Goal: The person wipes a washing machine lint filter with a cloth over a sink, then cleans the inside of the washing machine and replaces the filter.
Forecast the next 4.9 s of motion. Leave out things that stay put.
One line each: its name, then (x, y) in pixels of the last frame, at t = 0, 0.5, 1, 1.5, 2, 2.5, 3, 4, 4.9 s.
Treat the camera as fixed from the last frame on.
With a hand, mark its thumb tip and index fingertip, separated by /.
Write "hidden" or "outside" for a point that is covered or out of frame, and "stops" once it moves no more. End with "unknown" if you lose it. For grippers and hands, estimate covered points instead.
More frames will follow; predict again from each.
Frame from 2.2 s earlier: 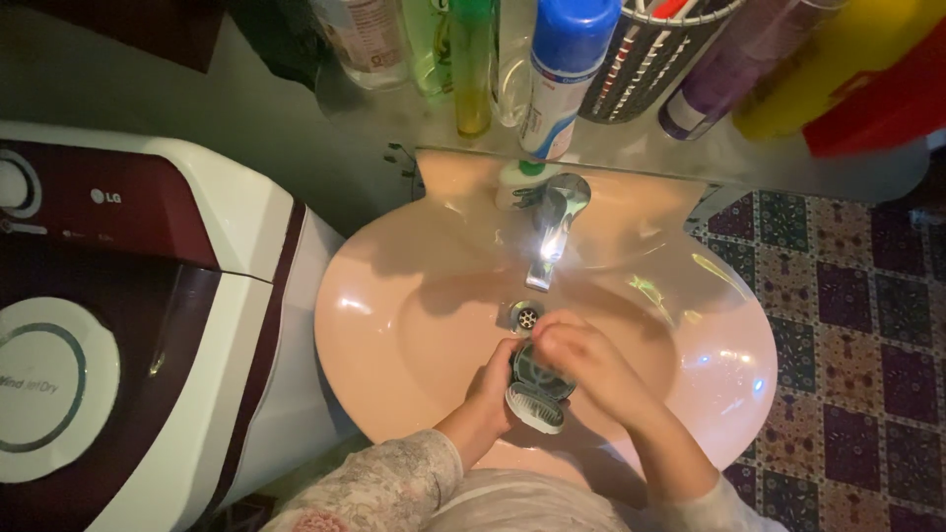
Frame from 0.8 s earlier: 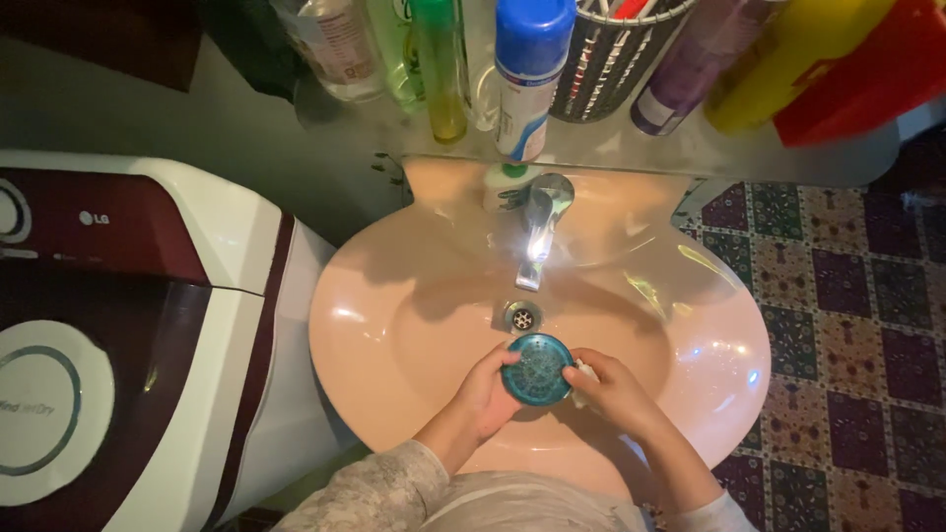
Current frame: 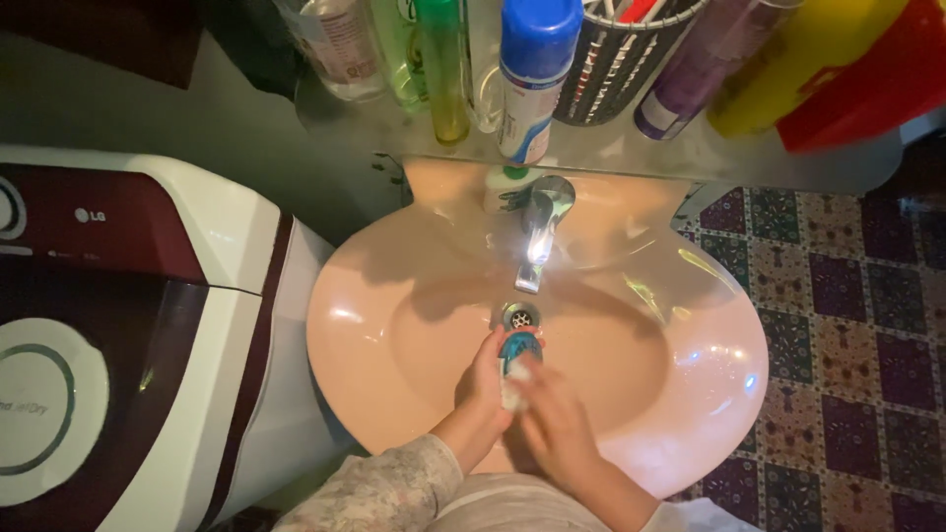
round teal and white lint filter: (519, 355) (513, 363) (541, 375) (525, 360) (525, 359) (522, 400) (511, 386) (520, 400) (516, 375)
small crumpled white cloth: (514, 384) (535, 389) (516, 400) (495, 412) (496, 418) (533, 369) (532, 385) (518, 371) (544, 372)
left hand: (498, 330)/(531, 331) (508, 330)/(515, 337) (533, 339)/(560, 358) (504, 334)/(547, 328) (503, 343)/(560, 324) (516, 341)/(573, 327) (498, 341)/(553, 317) (516, 336)/(573, 322) (502, 329)/(552, 303)
right hand: (535, 401)/(524, 371) (536, 392)/(530, 371) (505, 447)/(481, 420) (511, 420)/(499, 388) (512, 408)/(497, 371) (533, 385)/(528, 363) (540, 401)/(533, 380) (529, 388)/(518, 367) (553, 384)/(544, 354)

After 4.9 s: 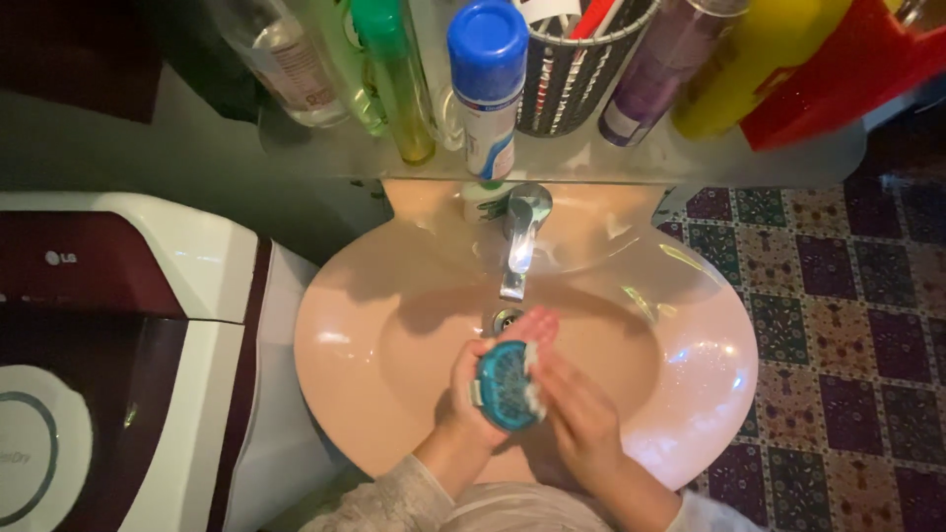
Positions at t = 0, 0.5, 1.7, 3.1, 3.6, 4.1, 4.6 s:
round teal and white lint filter: (507, 386) (507, 366) (507, 372) (505, 382) (534, 393) (514, 349) (522, 357)
small crumpled white cloth: (534, 381) (492, 413) (478, 417) (530, 385) (568, 374) (573, 366) (583, 363)
left hand: (490, 340)/(539, 311) (484, 331)/(534, 303) (491, 337)/(541, 308) (488, 326)/(497, 330) (525, 350)/(545, 351) (512, 343)/(495, 320) (526, 350)/(516, 324)
right hand: (544, 394)/(532, 363) (524, 431)/(505, 411) (510, 446)/(496, 425) (520, 415)/(518, 362) (592, 402)/(561, 385) (582, 356)/(564, 332) (573, 356)/(566, 349)

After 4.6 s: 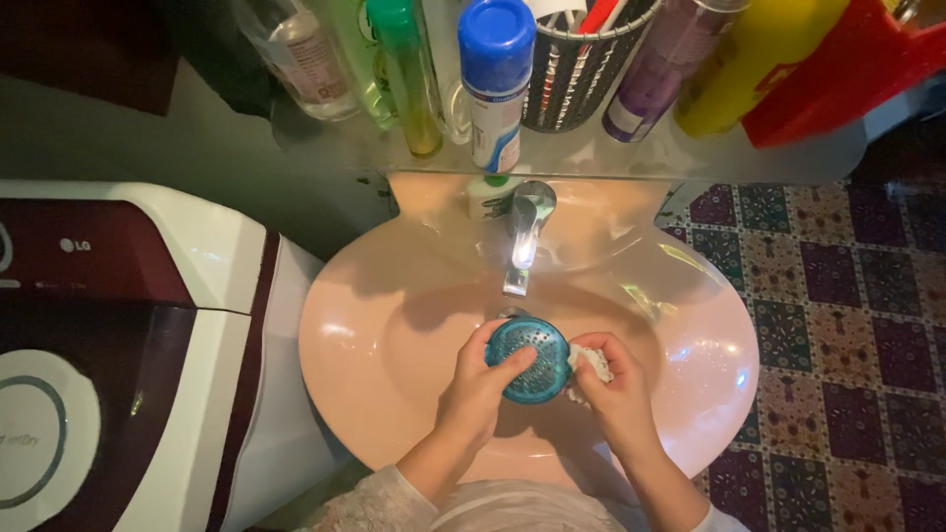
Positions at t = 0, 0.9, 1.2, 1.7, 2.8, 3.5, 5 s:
round teal and white lint filter: (528, 359) (527, 363) (523, 363) (524, 361) (508, 314) (509, 313) (527, 365)
small crumpled white cloth: (588, 365) (590, 379) (585, 377) (537, 348) (577, 285) (579, 271) (541, 341)
left hand: (531, 352)/(521, 326) (524, 353)/(518, 326) (523, 354)/(516, 329) (511, 346)/(522, 332) (486, 303)/(494, 297) (484, 303)/(494, 298) (499, 340)/(518, 338)
right hand: (578, 358)/(572, 351) (597, 352)/(581, 346) (573, 375)/(570, 363) (556, 380)/(550, 344) (579, 237)/(539, 257) (588, 220)/(552, 236) (550, 349)/(546, 318)

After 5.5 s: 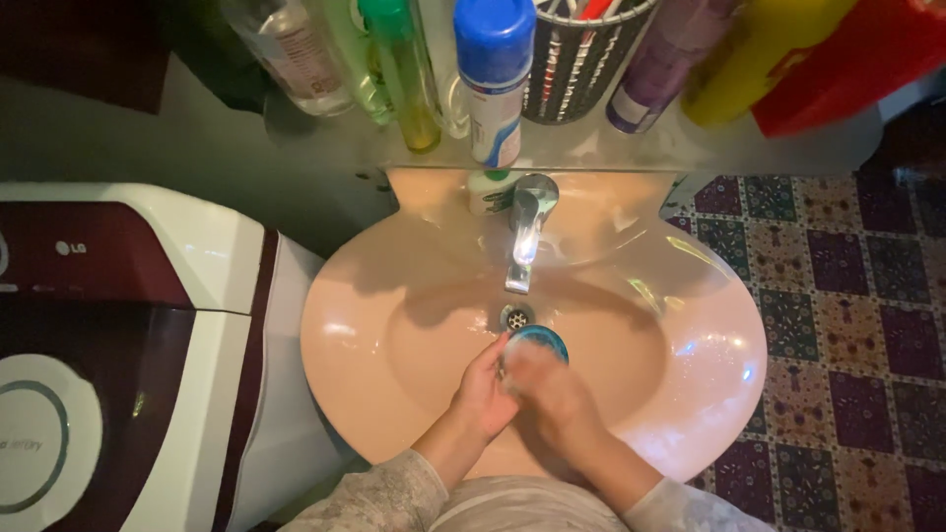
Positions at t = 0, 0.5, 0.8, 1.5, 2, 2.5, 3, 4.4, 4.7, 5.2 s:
round teal and white lint filter: (535, 352) (530, 353) (531, 352) (531, 353) (529, 361) (527, 360) (535, 368) (537, 375) (546, 392) (533, 367)
small crumpled white cloth: (513, 362) (507, 367) (506, 360) (516, 367) (537, 363) (548, 348) (556, 369) (556, 381) (556, 377) (557, 372)
left hand: (503, 337)/(528, 337) (497, 332)/(521, 335) (498, 335)/(524, 338) (498, 334)/(524, 333) (496, 338)/(519, 333) (494, 337)/(527, 332) (533, 386)/(528, 338) (556, 422)/(529, 332) (557, 439)/(536, 343) (524, 371)/(536, 340)
right hand: (532, 390)/(511, 369) (534, 402)/(510, 380) (530, 400)/(509, 370) (537, 403)/(515, 381) (543, 394)/(535, 369) (552, 359)/(545, 332) (540, 390)/(542, 336) (570, 394)/(558, 365) (564, 370)/(548, 353) (567, 393)/(554, 355)

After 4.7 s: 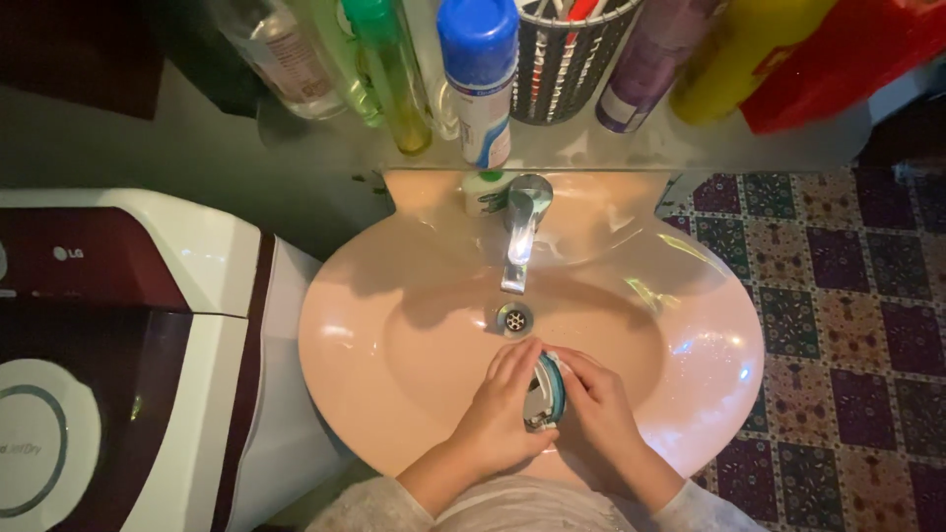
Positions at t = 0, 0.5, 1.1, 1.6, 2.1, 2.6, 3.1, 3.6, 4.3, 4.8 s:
round teal and white lint filter: (544, 390) (531, 365) (520, 380) (520, 377) (533, 355) (541, 332) (521, 337) (508, 355) (541, 369) (511, 368)
small crumpled white cloth: (554, 375) (555, 369) (522, 373) (547, 379) (551, 336) (511, 326) (506, 337) (584, 349) (563, 420) (567, 408)
left hand: (556, 437)/(534, 341) (521, 369)/(534, 338) (500, 349)/(529, 345) (492, 342)/(531, 348) (498, 320)/(540, 319) (503, 316)/(541, 315) (484, 318)/(532, 322) (521, 373)/(507, 312) (560, 407)/(542, 319) (491, 325)/(522, 327)
right hand: (562, 368)/(546, 350) (565, 390)/(552, 353) (544, 390)/(528, 351) (562, 378)/(552, 358) (561, 342)/(549, 312) (528, 372)/(509, 353) (511, 389)/(493, 367) (594, 343)/(576, 333) (546, 378)/(530, 373) (541, 377)/(559, 359)

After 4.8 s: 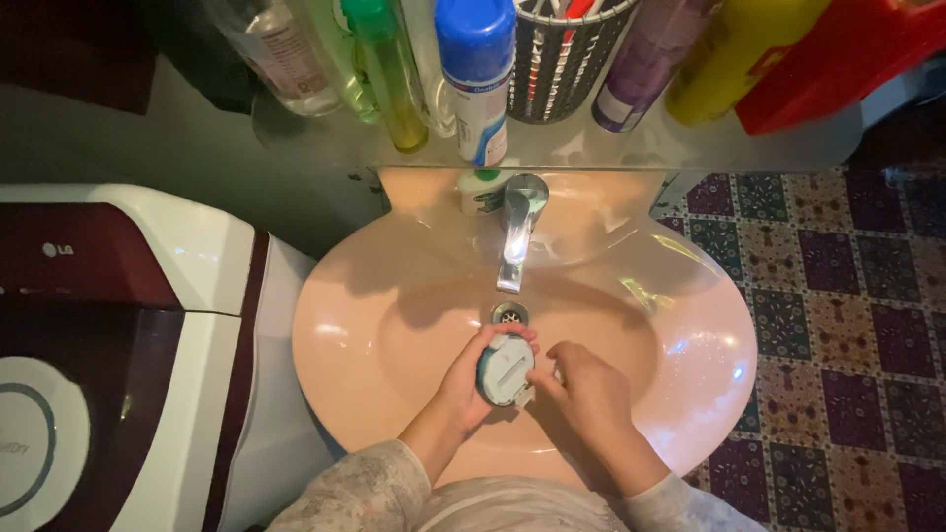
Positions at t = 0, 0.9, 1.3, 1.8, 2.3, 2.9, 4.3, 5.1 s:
round teal and white lint filter: (506, 369) (503, 344) (509, 371) (507, 373) (493, 353) (519, 392) (506, 384) (501, 381)
small crumpled white cloth: (562, 410) (568, 390) (557, 376) (517, 360) (513, 389) (535, 356) hidden hidden
left hand: (485, 326)/(517, 328) (458, 312)/(478, 291) (497, 341)/(510, 327) (493, 342)/(507, 333) (475, 326)/(480, 307) (510, 354)/(518, 330) (491, 355)/(503, 338) (487, 353)/(498, 338)
right hand: (536, 378)/(554, 361) (580, 351)/(558, 352) (550, 369)/(549, 344) (534, 380)/(526, 353) (520, 403)/(510, 372) (543, 368)/(537, 343) (580, 311)/(589, 349) (625, 322)/(632, 368)

